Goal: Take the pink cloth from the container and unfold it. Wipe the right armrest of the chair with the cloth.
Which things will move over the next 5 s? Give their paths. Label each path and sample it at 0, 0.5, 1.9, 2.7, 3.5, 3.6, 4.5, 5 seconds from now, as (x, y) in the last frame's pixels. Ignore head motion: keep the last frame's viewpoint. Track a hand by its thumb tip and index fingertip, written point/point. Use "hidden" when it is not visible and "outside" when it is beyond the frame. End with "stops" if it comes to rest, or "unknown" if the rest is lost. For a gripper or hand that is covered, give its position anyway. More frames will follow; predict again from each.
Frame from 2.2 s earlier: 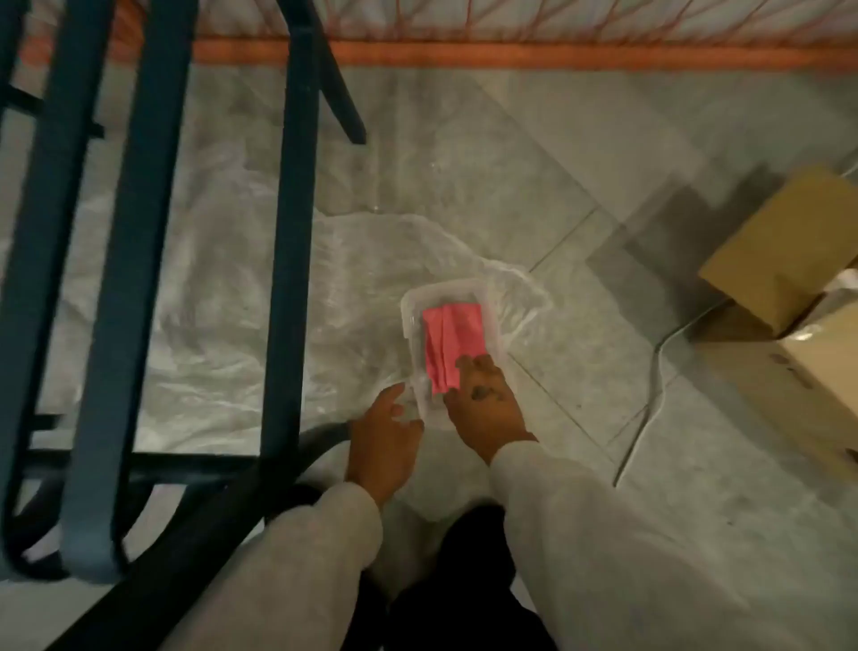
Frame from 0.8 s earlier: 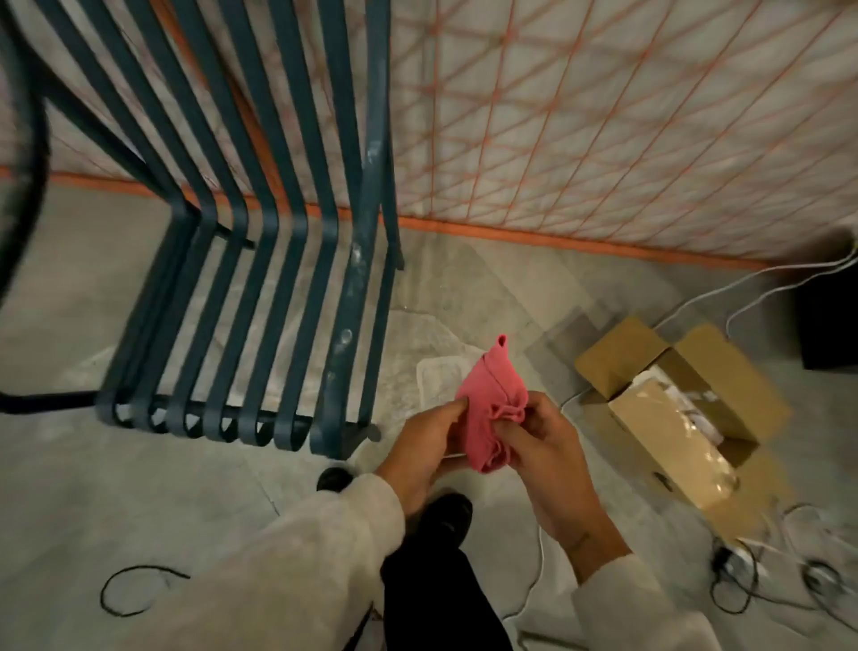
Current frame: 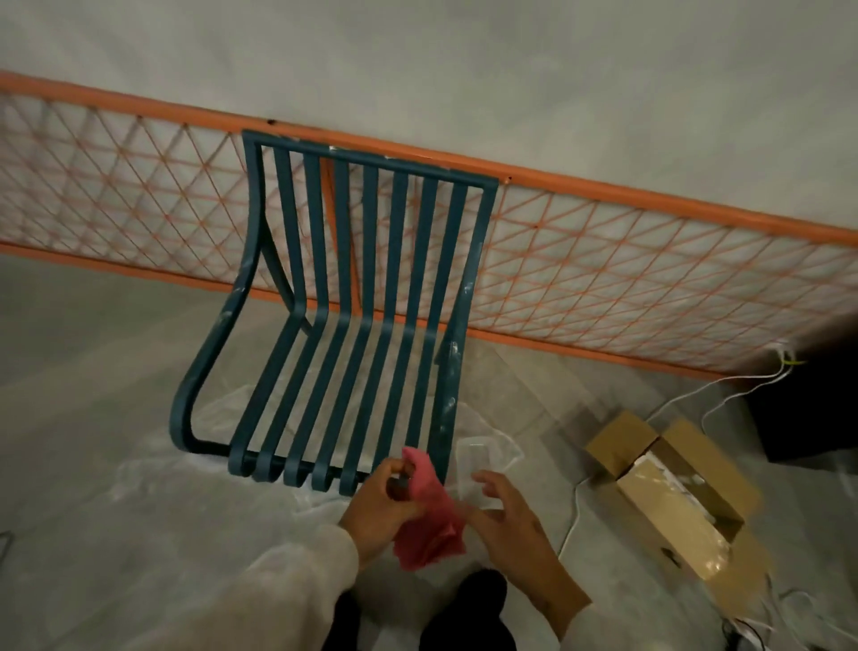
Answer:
pink cloth: (428, 517) (365, 511) (454, 392) (456, 412) (454, 422) (446, 429) (451, 438) (462, 423)
left hand: (432, 509)/(424, 472) (375, 499)/(381, 464) (428, 459)/(434, 437) (442, 456)/(440, 428) (441, 454)/(440, 428) (442, 454)/(441, 430) (446, 447)/(443, 421) (446, 440)/(443, 410)
right hand: (451, 500)/(468, 474) (378, 485)/(410, 458) (457, 404)/(453, 388) (457, 410)/(454, 396) (459, 429)/(444, 416) (450, 439)/(437, 426) (452, 444)/(441, 431) (463, 403)/(459, 393)

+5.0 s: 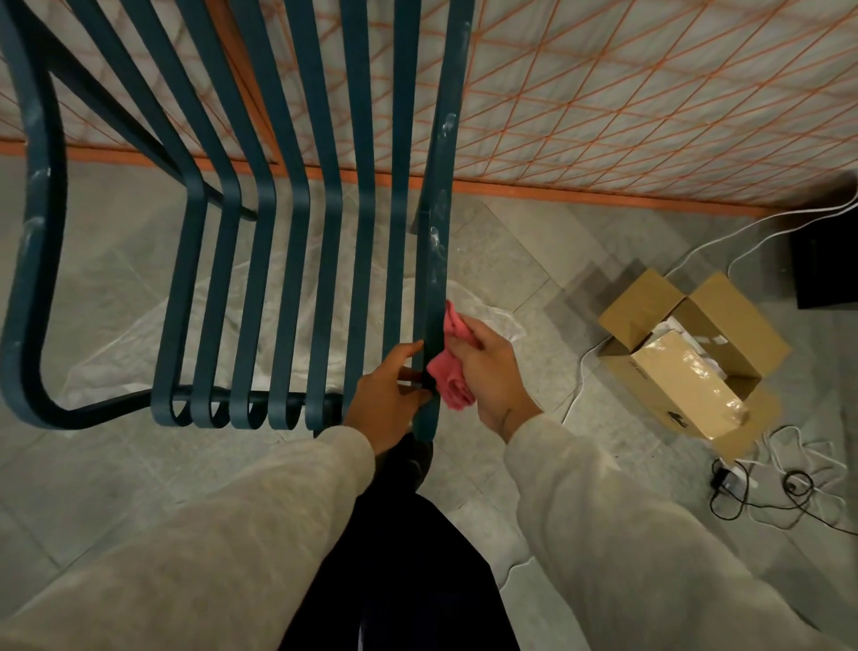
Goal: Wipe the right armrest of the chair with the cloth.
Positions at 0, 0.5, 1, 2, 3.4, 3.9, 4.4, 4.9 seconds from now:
pink cloth: (453, 360) (452, 394) (451, 421) (440, 342) (427, 337) (465, 293) (442, 274) (468, 251)
left hand: (432, 387)/(424, 341) (431, 392)/(424, 342) (429, 390)/(423, 340) (429, 391)/(428, 369) (429, 396)/(414, 349) (434, 322)/(417, 272) (435, 324)/(429, 268) (438, 302)/(427, 253)
right hand: (452, 331)/(446, 314) (455, 364)/(445, 352) (454, 400)/(445, 374) (446, 375)/(430, 344) (439, 360)/(416, 343) (473, 283)/(449, 260) (454, 288)/(430, 268) (474, 236)/(463, 218)

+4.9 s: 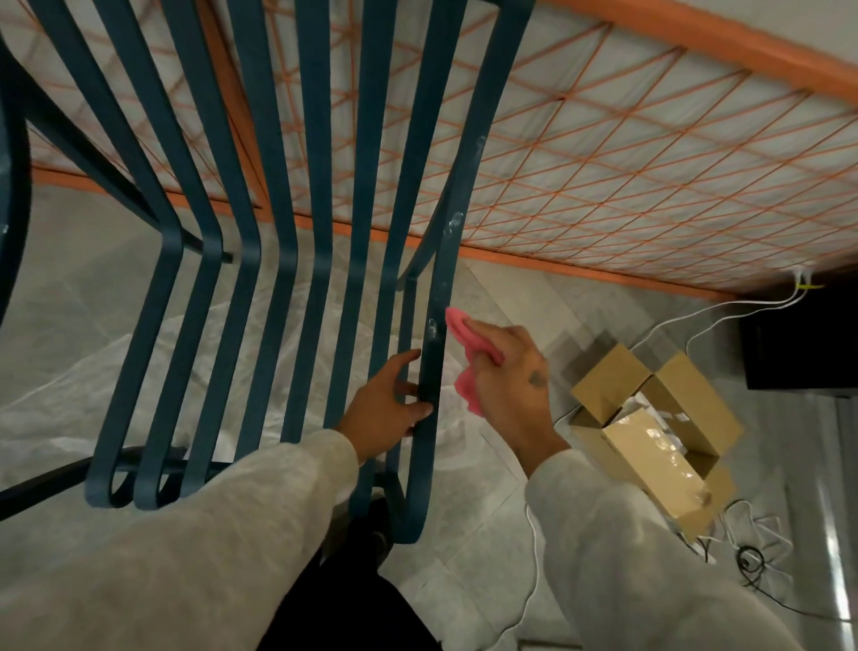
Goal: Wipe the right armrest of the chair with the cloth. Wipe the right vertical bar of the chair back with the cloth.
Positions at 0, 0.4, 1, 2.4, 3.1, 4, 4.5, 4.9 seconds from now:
pink cloth: (471, 356) (435, 357) (442, 342) (449, 318) (451, 281) (434, 263) (440, 269) (493, 273)
left hand: (435, 402)/(426, 347) (435, 398)/(428, 345) (432, 400)/(429, 335) (442, 342)/(438, 305) (437, 344)/(428, 325) (438, 341)/(438, 337) (437, 343)/(434, 335) (440, 308)/(427, 270)
right hand: (478, 341)/(467, 321) (447, 367)/(434, 343) (452, 358)/(444, 334) (456, 335)/(435, 310) (462, 298)/(435, 265) (444, 292)/(417, 277) (467, 297)/(423, 281) (495, 255)/(473, 229)

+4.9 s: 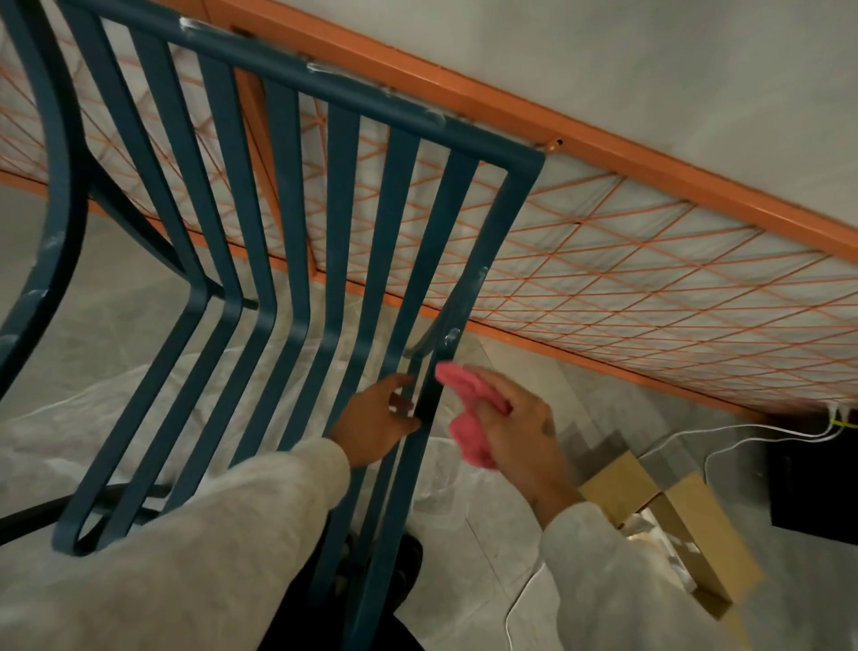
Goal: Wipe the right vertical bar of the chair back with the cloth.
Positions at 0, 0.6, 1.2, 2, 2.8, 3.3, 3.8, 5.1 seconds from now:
pink cloth: (471, 409) (457, 365) (455, 358) (447, 387) (478, 313) (462, 352) (470, 341) (473, 261)
left hand: (422, 422)/(417, 377) (425, 395)/(434, 362) (425, 398)/(431, 366) (428, 397)/(431, 376) (440, 353)/(446, 319) (444, 352)/(447, 322) (443, 352)/(445, 318) (439, 367)/(442, 340)
right hand: (476, 390)/(456, 363) (462, 369)/(440, 345) (452, 372)/(441, 342) (450, 394)/(425, 373) (478, 319)/(460, 295) (459, 360)/(445, 335) (477, 313)/(482, 295) (476, 284)/(446, 262)

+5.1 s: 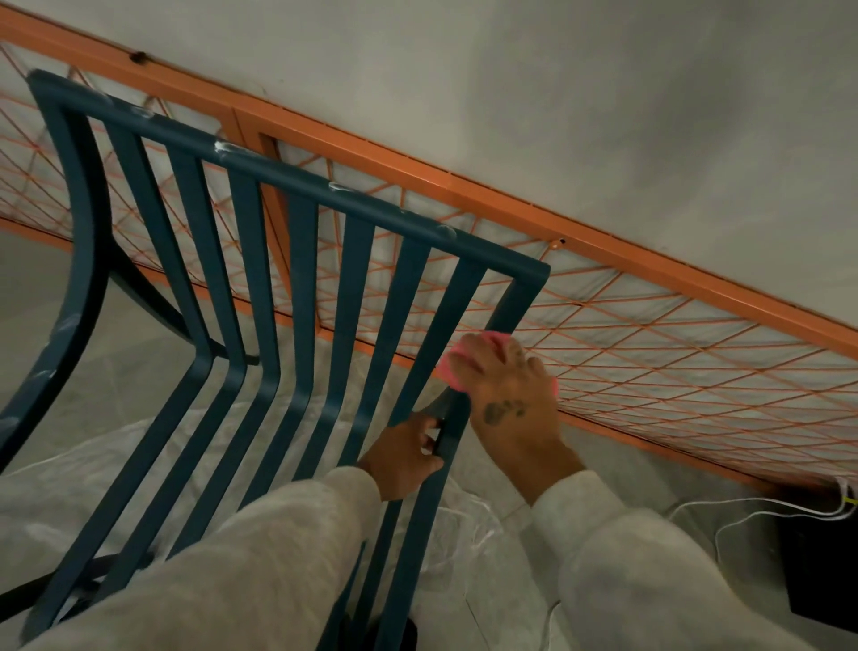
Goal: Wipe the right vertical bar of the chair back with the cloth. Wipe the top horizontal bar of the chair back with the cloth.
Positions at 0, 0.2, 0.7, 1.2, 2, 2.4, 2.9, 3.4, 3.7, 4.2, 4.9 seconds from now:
pink cloth: (480, 360) (449, 429) (509, 338) (491, 259) (628, 294) (583, 325) (507, 241) (362, 219) (469, 249) (447, 233) (298, 182)
left hand: (443, 459)/(446, 428) (425, 480)/(426, 480) (379, 291)/(395, 254) (368, 200)/(381, 194) (384, 192)/(411, 149) (294, 182)/(322, 151) (216, 156)/(248, 130) (219, 152)/(231, 141) stops
right hand: (483, 384)/(453, 358) (439, 460)/(419, 428) (513, 298)/(509, 270) (497, 284)/(502, 231) (648, 227)/(649, 191) (611, 267)/(597, 266) (517, 217)/(520, 193) (374, 198)/(360, 168) (463, 258)/(467, 212) (455, 242)/(424, 214) (311, 152)/(305, 137)

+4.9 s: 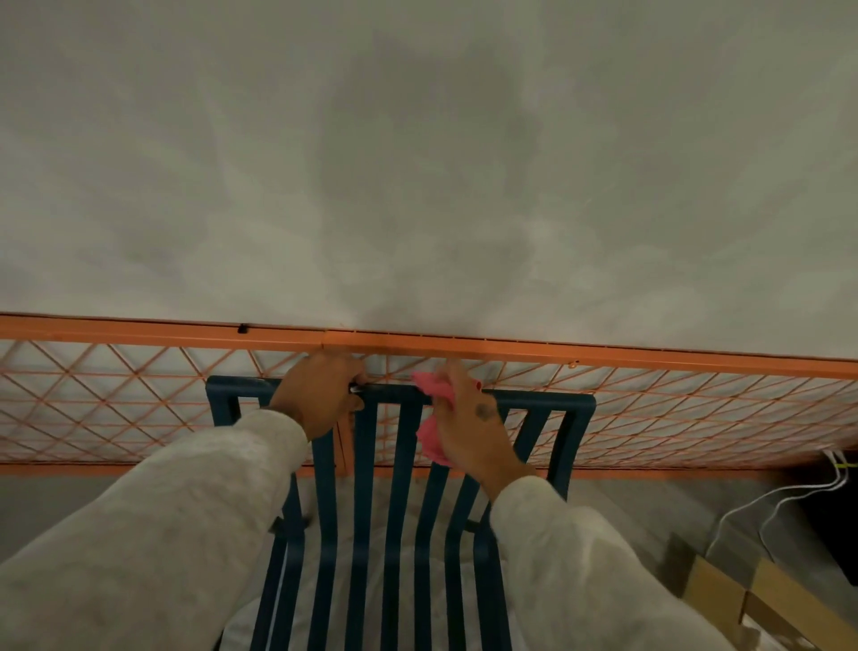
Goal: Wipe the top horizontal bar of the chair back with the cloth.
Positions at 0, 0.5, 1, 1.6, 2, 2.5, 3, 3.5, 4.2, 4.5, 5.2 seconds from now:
pink cloth: (437, 409) (446, 403) (556, 410) (547, 412) (407, 413) (415, 395) (415, 396) (366, 398) (315, 413) (234, 409) (249, 395)
left hand: (364, 397)/(365, 384) (365, 396)/(364, 383) (365, 398)/(365, 384) (363, 401)/(365, 382) (268, 398)/(276, 391) (271, 389)/(278, 381) (274, 385)/(281, 372) (271, 386)/(280, 375) (215, 397)/(220, 379) (214, 389)/(223, 376) (209, 393)/(220, 384)
right hand: (440, 387)/(433, 379) (441, 417)/(427, 398) (562, 413)/(542, 397) (553, 404)/(535, 397) (403, 375)/(407, 368) (420, 414)/(408, 393) (415, 414)/(398, 402) (363, 409)/(346, 405) (310, 373)/(315, 367) (218, 385)/(213, 372) (234, 410)/(219, 392)

